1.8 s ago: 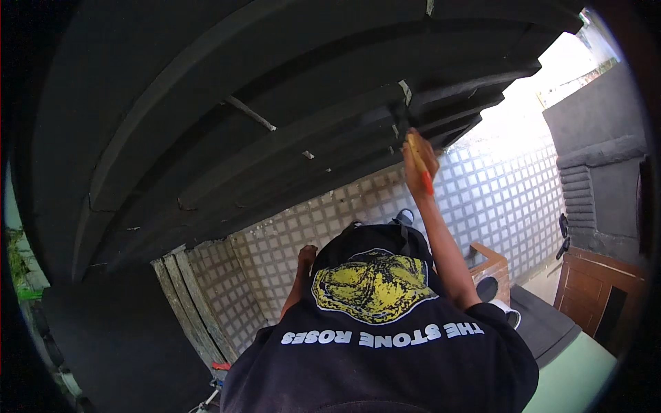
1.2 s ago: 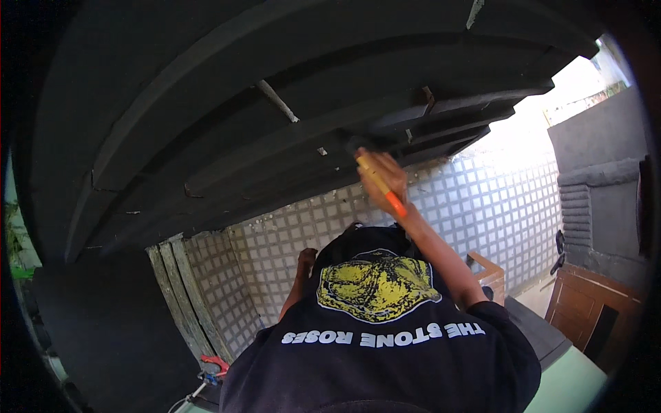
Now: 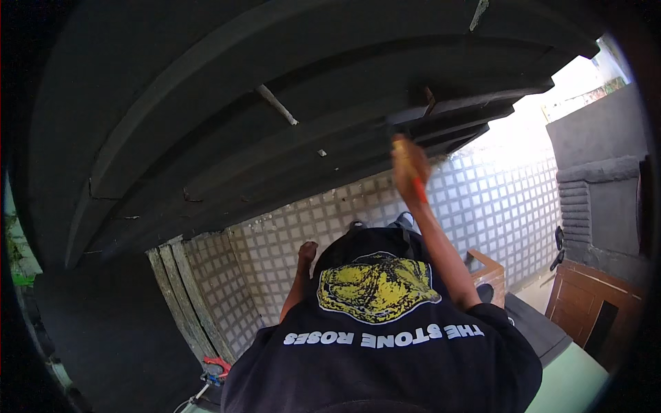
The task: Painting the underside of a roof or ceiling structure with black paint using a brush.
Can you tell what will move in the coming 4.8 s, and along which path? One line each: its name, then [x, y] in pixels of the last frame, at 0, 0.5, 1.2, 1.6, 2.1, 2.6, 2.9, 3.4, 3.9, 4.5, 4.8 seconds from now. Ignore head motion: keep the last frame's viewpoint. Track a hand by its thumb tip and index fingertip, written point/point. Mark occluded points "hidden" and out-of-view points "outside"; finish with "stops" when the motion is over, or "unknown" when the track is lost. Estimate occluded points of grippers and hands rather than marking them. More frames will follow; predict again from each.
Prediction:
paintbrush with orange-tipped wooden handle: [406, 161] [395, 158] [436, 142] [371, 156] [325, 181] [387, 145] [343, 163] [369, 157] [390, 143] [362, 170] [450, 188]
left hand: [317, 248]/[318, 247] [317, 249]/[316, 250] [314, 252]/[314, 252] [312, 250]/[314, 250] [312, 248]/[311, 250] [319, 257]/[318, 255] [315, 248]/[314, 247] [315, 251]/[315, 253] [313, 245]/[312, 246] [325, 241]/[323, 241] [343, 214]/[339, 214]
right hand: [395, 154]/[397, 143] [380, 160]/[382, 148] [421, 137]/[427, 127] [364, 156]/[362, 144] [326, 173]/[320, 160] [381, 141]/[386, 128] [339, 160]/[334, 146] [358, 153]/[361, 140] [380, 141]/[382, 128] [362, 166]/[355, 152] [444, 191]/[445, 191]

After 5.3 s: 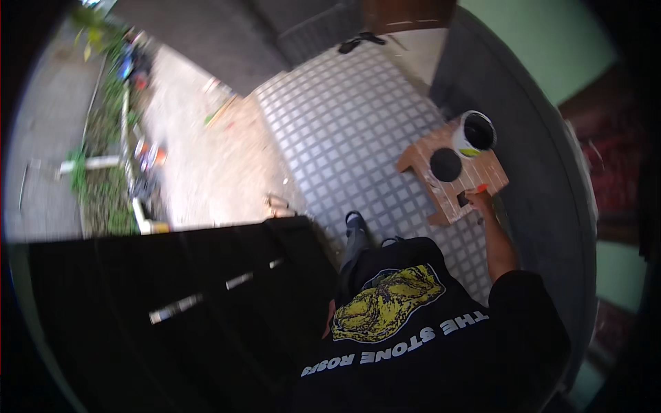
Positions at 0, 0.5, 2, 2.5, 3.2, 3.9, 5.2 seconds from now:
paintbrush with orange-tipped wooden handle: [471, 193] [447, 292] [479, 153] [478, 141] [475, 143] [476, 141] [482, 143]
left hand: [328, 286]/[326, 287] [310, 198]/[310, 198] [469, 139]/[463, 135] [466, 141]/[467, 133] stops
right hand: [462, 196]/[465, 197] [448, 286]/[446, 284] [478, 156]/[478, 153] [477, 137]/[478, 137] [473, 141]/[474, 142] [474, 139]/[475, 140] [480, 146]/[480, 139]

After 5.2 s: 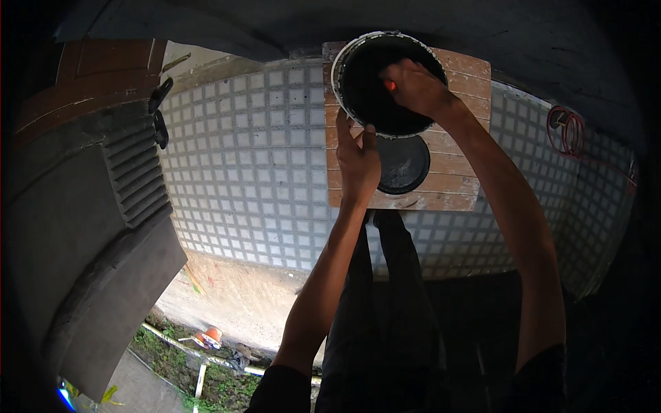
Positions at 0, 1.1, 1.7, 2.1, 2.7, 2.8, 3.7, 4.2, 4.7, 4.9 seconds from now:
paintbrush with orange-tipped wooden handle: [388, 82] [447, 135] [447, 137] [444, 151] [438, 214] [430, 222] [422, 225] [413, 229] [439, 213] [444, 213]
left hand: [369, 128]/[349, 102] [368, 188]/[373, 185] [383, 184]/[388, 181] [383, 184]/[390, 182] [385, 189]/[392, 185] [386, 190]/[393, 187] [383, 192]/[390, 188] [379, 193]/[386, 191] stops
right hand: [392, 91]/[377, 76] [451, 150]/[452, 131] [448, 154]/[454, 131] [443, 168]/[449, 141] [437, 228]/[442, 206] [428, 236]/[432, 212] [425, 243]/[424, 216] [416, 246]/[412, 225] [444, 218]/[441, 208] [452, 216]/[448, 209]

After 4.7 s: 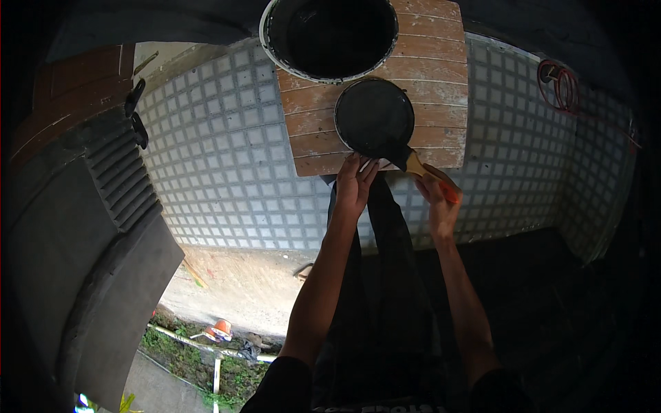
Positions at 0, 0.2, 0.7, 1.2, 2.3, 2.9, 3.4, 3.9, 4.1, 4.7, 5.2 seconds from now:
paintbrush with orange-tipped wooden handle: [419, 170] [426, 171] [426, 161] [425, 159] [516, 332] [511, 382] [491, 397] [522, 379] [531, 374] [517, 379] [468, 408]
round shallow black paint lid: [374, 118] [373, 118] [371, 116] [372, 117] [381, 145] stops
left hand: [354, 155]/[360, 151] [353, 155]/[358, 151] [350, 152]/[355, 148] [350, 151]/[353, 146] [269, 225]/[270, 224] [458, 167]/[448, 164] [550, 175]/[541, 167] [578, 202]/[573, 196] [575, 209]/[571, 205] [580, 235]/[577, 229] [574, 216]/[570, 213]
right hand: [426, 176]/[422, 165] [435, 173]/[430, 166] [435, 163]/[431, 156] [431, 160]/[428, 157] [516, 343]/[517, 327] [505, 390]/[511, 380] [496, 397]/[490, 396] [525, 375]/[521, 383] [529, 373]/[525, 381] [515, 377]/[512, 385] [473, 403]/[467, 409]

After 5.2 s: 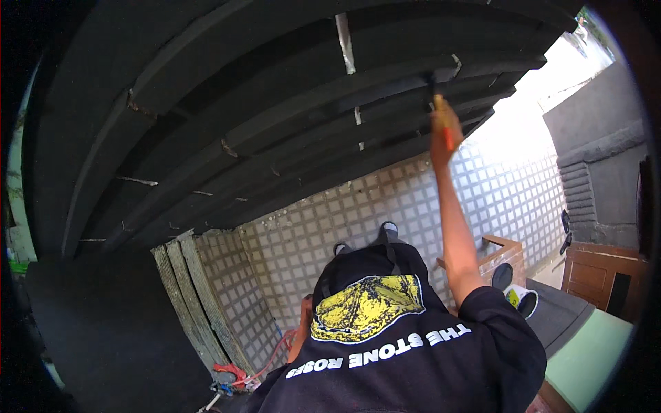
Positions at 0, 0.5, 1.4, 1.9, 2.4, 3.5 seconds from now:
paintbrush with orange-tipped wooden handle: [441, 112] [452, 102] [463, 103] [448, 106] [320, 162] [315, 151]
left hand: [314, 290]/[315, 286] [319, 266]/[321, 265] [324, 274]/[326, 272] [323, 277]/[324, 274] [310, 290]/[312, 287] [295, 283]/[297, 282]
right hand: [432, 116]/[437, 104] [441, 106]/[446, 96] [454, 105]/[461, 95] [441, 109]/[450, 99] [316, 164]/[316, 150] [311, 161]/[308, 148]

